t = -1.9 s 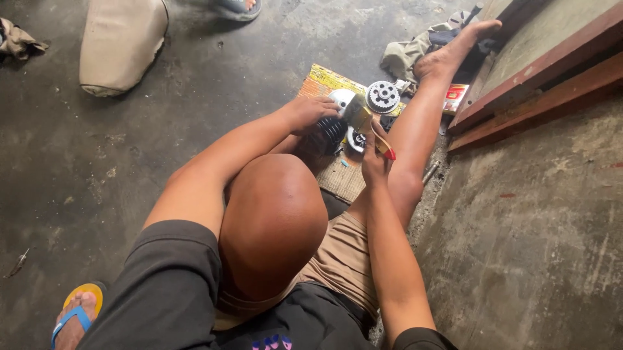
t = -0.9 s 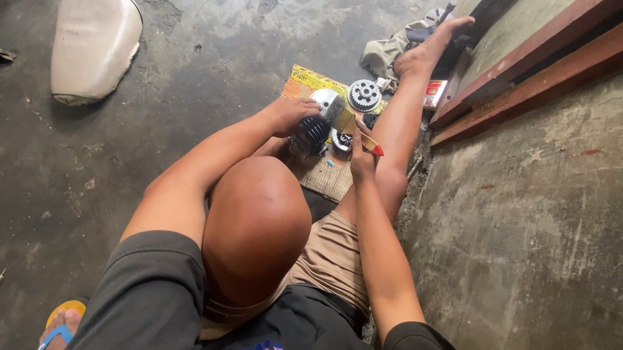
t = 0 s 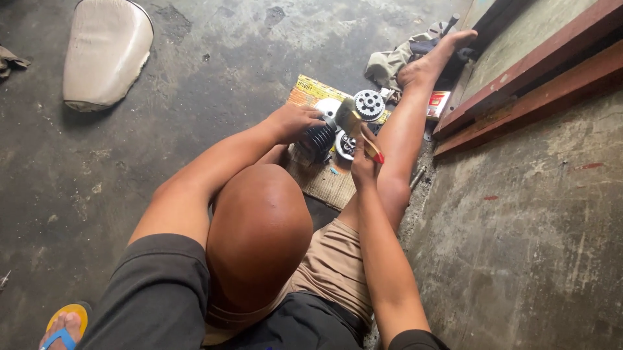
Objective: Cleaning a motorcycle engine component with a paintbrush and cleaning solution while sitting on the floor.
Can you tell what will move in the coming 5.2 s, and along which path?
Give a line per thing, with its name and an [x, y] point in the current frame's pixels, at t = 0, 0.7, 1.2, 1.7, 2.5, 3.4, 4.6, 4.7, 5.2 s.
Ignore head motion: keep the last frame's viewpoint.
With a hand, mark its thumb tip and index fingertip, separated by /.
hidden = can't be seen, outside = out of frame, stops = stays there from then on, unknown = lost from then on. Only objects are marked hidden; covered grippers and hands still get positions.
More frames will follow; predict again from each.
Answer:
wooden paintbrush with red tip: [358, 129] [354, 127] [360, 128] [357, 137] [359, 133] [357, 138] [362, 144] stops
left hand: [304, 144]/[323, 125] [305, 141]/[318, 122] [303, 132]/[315, 113] [303, 128]/[313, 110] [301, 134]/[315, 109] stops
right hand: [360, 134]/[364, 122] [354, 134]/[357, 121] [358, 137]/[360, 124] [363, 139]/[359, 131] [367, 136]/[365, 127] [360, 137]/[359, 130] [371, 139]/[365, 136] stops

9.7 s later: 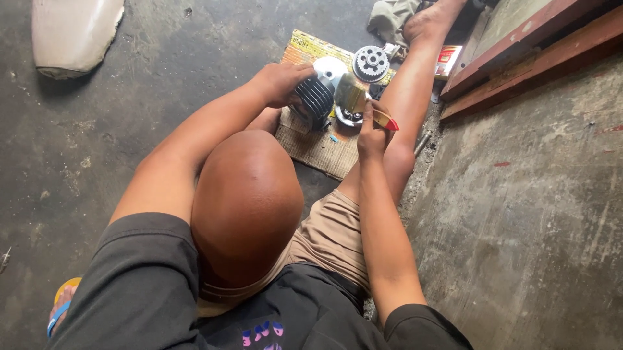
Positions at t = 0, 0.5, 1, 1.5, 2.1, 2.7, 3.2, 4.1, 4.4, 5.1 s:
wooden paintbrush with red tip: [364, 103] [355, 105] [352, 111] [355, 113] [356, 115] [355, 119] [364, 109] [360, 111] [366, 111] [359, 110]
right hand: [368, 107]/[367, 102] [359, 112]/[360, 103] [356, 112]/[355, 104] [356, 112]/[354, 108] [356, 114]/[353, 110] [361, 113]/[357, 113] [369, 110]/[370, 103] [363, 111]/[362, 106] [369, 110]/[370, 104] [361, 110]/[363, 105]

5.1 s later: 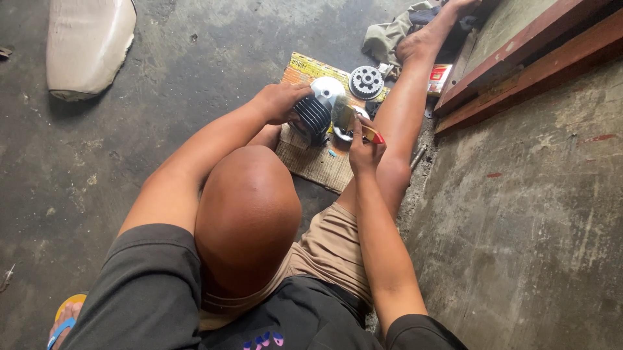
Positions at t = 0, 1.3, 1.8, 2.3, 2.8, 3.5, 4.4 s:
wooden paintbrush with red tip: [355, 121] [349, 123] [350, 130] [342, 123] [344, 125] [345, 131] [352, 130]
black finned engine cylinder: [310, 119] [312, 120] [312, 120] [313, 120] [314, 121] [310, 122] [321, 126]
left hand: [296, 119]/[310, 93] [297, 119]/[311, 94] [297, 120]/[311, 95] [297, 120]/[311, 95] [297, 120]/[312, 96] [298, 122]/[312, 97] [311, 126]/[325, 100]
right hand: [358, 121]/[359, 116] [349, 125]/[348, 121] [349, 128]/[349, 125] [343, 129]/[341, 123] [343, 129]/[343, 124] [345, 131]/[343, 126] [352, 130]/[350, 126]

